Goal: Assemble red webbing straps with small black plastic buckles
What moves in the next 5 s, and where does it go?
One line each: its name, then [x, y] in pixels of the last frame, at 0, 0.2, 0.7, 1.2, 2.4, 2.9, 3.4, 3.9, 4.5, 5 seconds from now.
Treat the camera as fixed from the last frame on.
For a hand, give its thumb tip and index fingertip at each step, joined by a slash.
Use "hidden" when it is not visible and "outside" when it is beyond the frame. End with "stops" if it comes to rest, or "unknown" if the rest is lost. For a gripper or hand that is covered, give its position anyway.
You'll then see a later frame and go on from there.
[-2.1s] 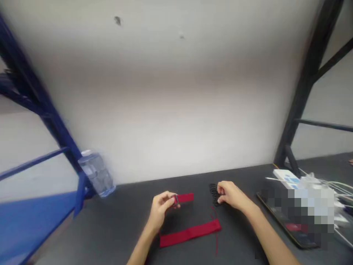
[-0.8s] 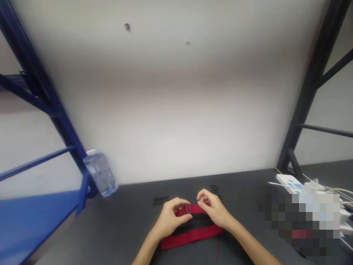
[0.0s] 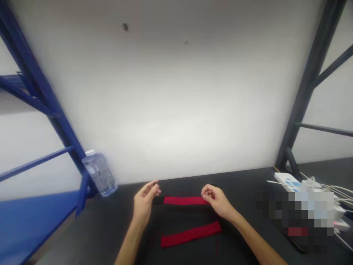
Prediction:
red webbing strap: [189, 200] [191, 210] [191, 212] [191, 212] [191, 212] [191, 212] [190, 213] [190, 212] [193, 222] [193, 234]
black plastic slider buckle: [157, 187] hidden hidden hidden hidden [174, 198] stops
left hand: [158, 187]/[157, 182] [161, 194]/[159, 187] [173, 197]/[175, 190] [172, 200]/[173, 191] [161, 204]/[164, 197] [156, 204]/[160, 198] [161, 202]/[162, 197] [170, 201]/[170, 194] [191, 226]/[188, 222] [193, 247]/[188, 234]
right hand: [204, 197]/[203, 197] [202, 203]/[201, 204] [202, 206]/[200, 208] [202, 206]/[200, 207] [202, 206]/[201, 208] [203, 206]/[201, 208] [202, 207]/[200, 208] [201, 206]/[200, 205] [205, 217]/[203, 218] [209, 226]/[208, 224]

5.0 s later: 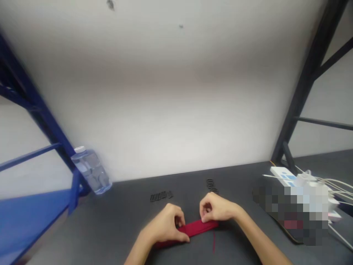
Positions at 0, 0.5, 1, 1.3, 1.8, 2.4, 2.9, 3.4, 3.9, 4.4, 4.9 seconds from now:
stack of red webbing straps: [190, 232] [190, 232] [190, 233] [188, 229] [188, 228] [187, 233] [184, 237] stops
left hand: [189, 244]/[183, 231] [186, 244]/[183, 234] [184, 240]/[182, 234] [183, 237]/[179, 229] [184, 228]/[181, 228] [183, 234]/[180, 230] [153, 189]/[152, 183] [142, 195]/[143, 187] [142, 194]/[144, 189] [152, 191]/[156, 188] [206, 250]/[204, 229]
right hand: [205, 222]/[204, 221] [211, 237]/[208, 223] [209, 234]/[208, 222] [209, 231]/[206, 220] [210, 225]/[208, 218] [210, 230]/[207, 221] [219, 176]/[216, 173] [221, 184]/[217, 177] [221, 183]/[218, 178] [223, 182]/[221, 178] [216, 199]/[217, 197]

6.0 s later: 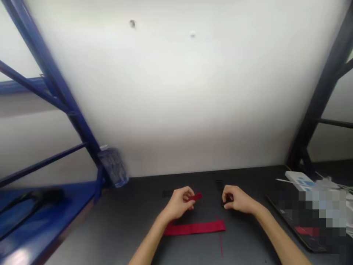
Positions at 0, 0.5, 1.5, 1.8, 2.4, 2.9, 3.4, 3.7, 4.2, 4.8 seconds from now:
red webbing strap: [190, 199] [197, 199] [201, 200] [203, 201] [206, 204] [203, 201] [196, 201] [199, 203] [203, 202] [205, 205]
black plastic loop buckle: [227, 201] [219, 205] [205, 196] [206, 197] [203, 200] hidden hidden hidden hidden hidden
left hand: [196, 203]/[194, 199] [199, 198]/[198, 201] [201, 196]/[202, 200] [202, 197]/[203, 202] [205, 204]/[203, 205] [202, 201]/[201, 201] [190, 198]/[190, 194] [195, 202]/[194, 196] [182, 189]/[185, 189] [184, 196]/[183, 192]
right hand: [227, 207]/[225, 203] [225, 209]/[220, 201] [206, 192]/[206, 197] [206, 193]/[207, 198] [203, 200]/[206, 204] [207, 195]/[210, 197] [213, 195]/[216, 195] [207, 200]/[207, 197] [205, 204]/[206, 205] [205, 207]/[206, 208]

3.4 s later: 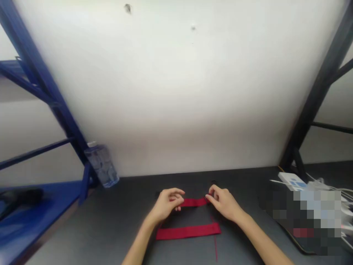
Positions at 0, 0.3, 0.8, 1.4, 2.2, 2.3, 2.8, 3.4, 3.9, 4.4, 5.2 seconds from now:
red webbing strap: [190, 202] [194, 205] [199, 203] [201, 206] [202, 206] [201, 205] [202, 204] [201, 205] [197, 206] [196, 206] [197, 203]
black plastic slider buckle: hidden hidden hidden hidden [182, 200] [183, 200] [183, 196] [190, 198] [200, 207] [197, 203] [197, 196]
left hand: [185, 200]/[185, 195] [190, 204]/[189, 197] [177, 190]/[180, 190] [178, 197]/[178, 193] [184, 203]/[184, 201] [183, 203]/[184, 199] [183, 200]/[183, 197] [189, 196]/[189, 195] [194, 208]/[194, 205] [196, 205]/[195, 205] [193, 197]/[193, 200]
right hand: [209, 196]/[211, 196] [202, 202]/[202, 198] [200, 206]/[202, 207] [200, 209]/[202, 210] [200, 207]/[202, 210] [200, 207]/[202, 210] [201, 205]/[204, 209] [203, 202]/[206, 209] [201, 201]/[201, 199] [198, 203]/[199, 205] [200, 201]/[202, 198]

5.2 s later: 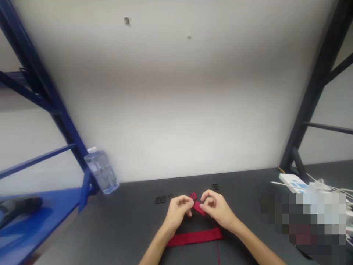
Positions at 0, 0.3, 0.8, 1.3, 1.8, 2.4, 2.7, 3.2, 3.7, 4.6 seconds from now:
red webbing strap: [199, 208] [199, 209] [198, 206] [201, 208] [195, 200] [191, 212] [193, 210] [197, 209] [196, 208] [198, 205]
black plastic slider buckle: [197, 201] [198, 201] [196, 202] [198, 204] [202, 201] [195, 212] [196, 209] [193, 210] [191, 210] [193, 206]
left hand: [194, 202]/[194, 205] [196, 204]/[195, 206] [197, 207]/[194, 204] [199, 209]/[196, 207] [185, 198]/[183, 198] [172, 204]/[171, 207] [179, 203]/[179, 203] [196, 218]/[197, 211] [193, 217]/[192, 215] [193, 204]/[192, 212]
right hand: [201, 205]/[203, 202] [201, 208]/[202, 204] [199, 213]/[200, 202] [201, 213]/[198, 205] [205, 209]/[202, 198] [203, 213]/[200, 201] [214, 196]/[211, 197] [210, 203]/[205, 199] [210, 205]/[206, 202] [207, 197]/[208, 198]

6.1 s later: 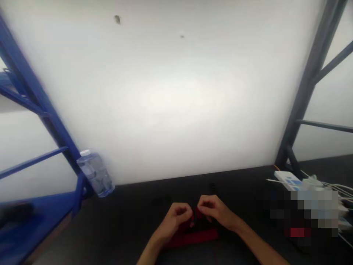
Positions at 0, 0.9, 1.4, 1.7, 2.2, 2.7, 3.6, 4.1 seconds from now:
red webbing strap: [196, 216] [196, 206] [198, 216] [199, 217] [200, 210] [200, 204] [193, 208] [193, 209]
left hand: [193, 212]/[191, 221] [195, 210]/[195, 204] [197, 210]/[197, 212] [197, 212]/[196, 213] [199, 209]/[200, 207] [200, 211]/[199, 210] [198, 211]/[198, 202] [199, 215]/[200, 205]
right hand: [200, 208]/[203, 215] [199, 204]/[200, 208] [199, 207]/[200, 210] [199, 204]/[200, 208] [202, 199]/[201, 205] [205, 193]/[204, 197] [200, 202]/[203, 206] [199, 206]/[204, 199]

